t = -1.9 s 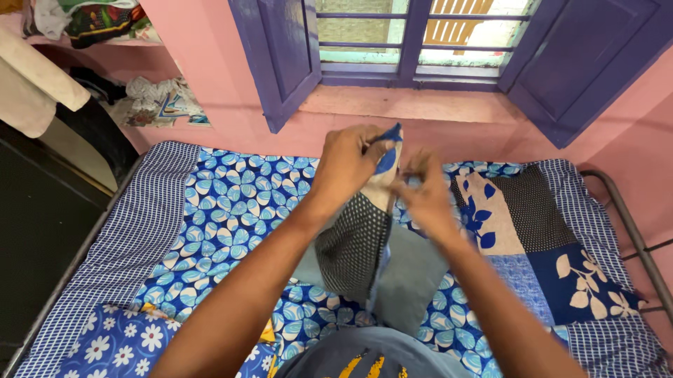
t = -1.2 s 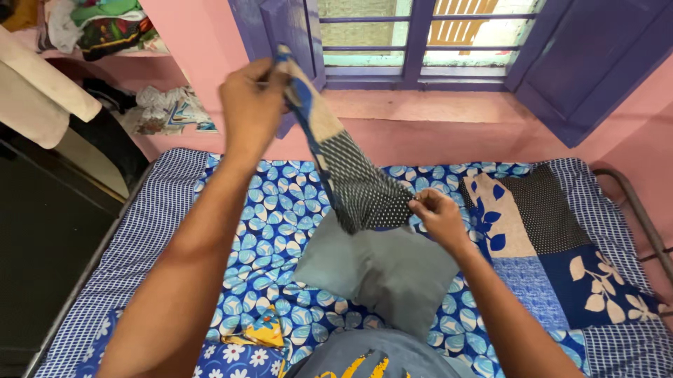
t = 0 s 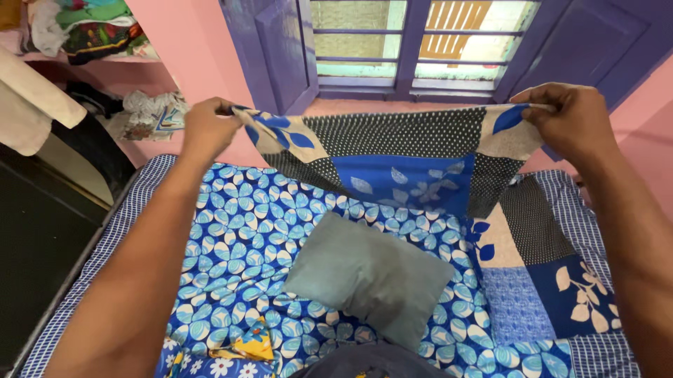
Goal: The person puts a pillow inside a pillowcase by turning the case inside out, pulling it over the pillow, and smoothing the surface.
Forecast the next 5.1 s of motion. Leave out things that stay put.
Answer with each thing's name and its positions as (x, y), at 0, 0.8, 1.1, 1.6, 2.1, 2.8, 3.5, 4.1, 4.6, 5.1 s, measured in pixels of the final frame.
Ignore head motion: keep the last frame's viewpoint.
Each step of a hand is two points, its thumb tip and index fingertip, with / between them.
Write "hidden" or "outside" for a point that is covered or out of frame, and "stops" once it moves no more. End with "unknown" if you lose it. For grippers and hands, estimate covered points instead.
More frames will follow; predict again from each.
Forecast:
blue patchwork pillowcase: (394, 163) (445, 183) (408, 171) (400, 147) (391, 153) (392, 166) (427, 211) (414, 222) (421, 204) (412, 191)
left hand: (243, 121)/(237, 108) (379, 65)/(381, 61) (299, 73)/(300, 71) (278, 93)/(279, 92) (275, 104)/(279, 105) (271, 123)/(278, 121) (415, 198)/(411, 154) (416, 174)/(418, 167) (391, 134)/(394, 128) (296, 123)/(295, 124)
right hand: (521, 112)/(515, 101) (502, 170)/(498, 156) (532, 118)/(534, 110) (518, 95)/(519, 85) (514, 101)/(512, 92) (507, 112)/(498, 108) (429, 170)/(426, 161) (428, 207)/(434, 200) (491, 231)/(489, 216) (541, 188)/(548, 183)

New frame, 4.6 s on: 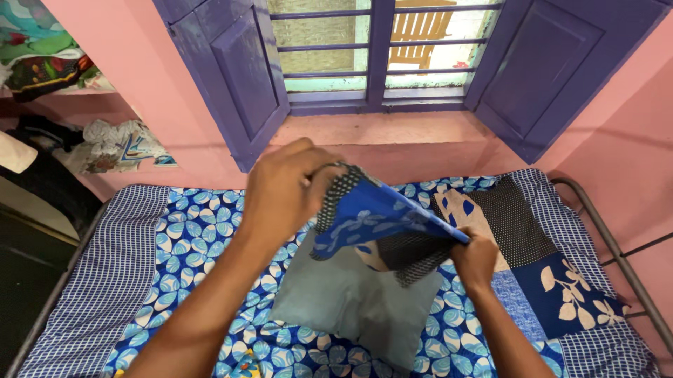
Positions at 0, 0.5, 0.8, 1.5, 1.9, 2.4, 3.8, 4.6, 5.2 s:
blue patchwork pillowcase: (384, 226) (375, 213) (363, 218) (359, 226) (358, 223) (360, 256) (349, 266) (346, 279) (326, 261)
left hand: (339, 168)/(343, 162) (250, 155)/(250, 156) (226, 178)/(231, 180) (227, 194)/(230, 192) (226, 191)/(229, 193) (352, 223)/(351, 212) (295, 230)/(303, 223) (286, 261)/(315, 251) (224, 258)/(216, 255)
right hand: (457, 241)/(453, 226) (497, 197)/(503, 191) (498, 206)/(498, 201) (480, 203)/(481, 194) (483, 192)/(485, 185) (349, 222)/(355, 214) (373, 233)/(371, 228) (381, 265)/(362, 257) (408, 237)/(406, 225)

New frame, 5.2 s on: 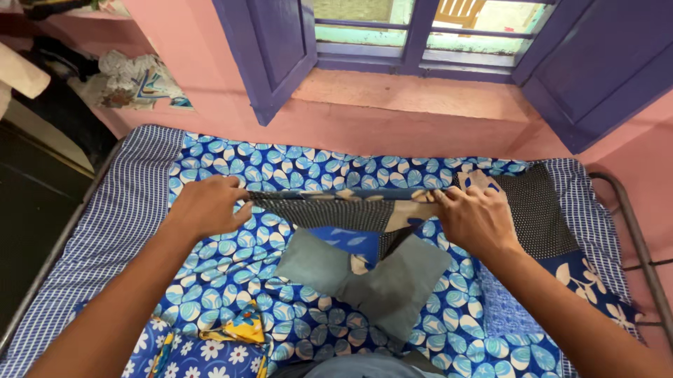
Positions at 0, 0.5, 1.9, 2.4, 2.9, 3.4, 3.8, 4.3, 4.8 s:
blue patchwork pillowcase: (352, 220) (325, 210) (280, 185) (254, 185) (286, 221) (276, 198) (289, 216) (296, 223) (297, 219)
left hand: (249, 206)/(240, 202) (232, 198)/(218, 200) (171, 196)/(130, 172) (205, 262)/(184, 226) (272, 308)/(262, 299) (268, 267)/(245, 243) (295, 286)/(281, 266) (304, 298)/(287, 282) (304, 296)/(286, 273)
right hand: (442, 206)/(441, 194) (422, 163)/(429, 158) (339, 86)/(346, 90) (331, 126)/(332, 123) (361, 217)/(366, 217) (350, 174)/(347, 166) (362, 226)/(360, 215) (363, 230)/(365, 216) (366, 227)/(366, 213)

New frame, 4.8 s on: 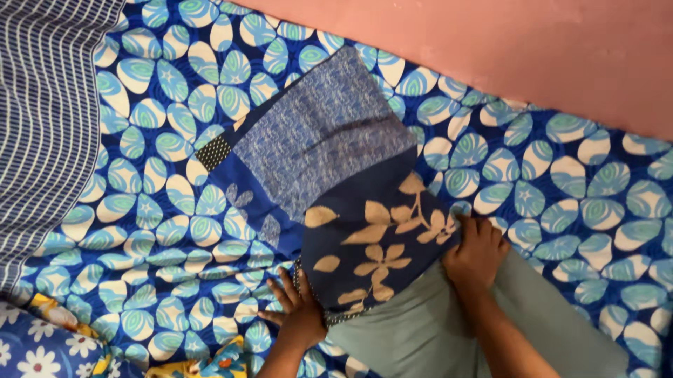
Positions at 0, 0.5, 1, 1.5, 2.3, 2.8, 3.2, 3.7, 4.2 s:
blue patchwork pillowcase: (331, 184) (329, 195) (321, 222) (352, 315) (330, 304) (346, 299) (340, 319) (334, 358) (334, 356)
grey-green pillow: (452, 336) (452, 336) (472, 348) outside outside outside outside outside outside
left hand: (319, 322)/(297, 272) (314, 316)/(283, 265) (307, 313)/(283, 277) (207, 349)/(198, 341) (328, 342)/(340, 324) (336, 325)/(334, 310) (318, 323)/(316, 313) outside/(368, 370) outside
right hand: (455, 242)/(463, 214) (442, 288)/(469, 236) (441, 328)/(448, 288) outside outside outside outside outside outside

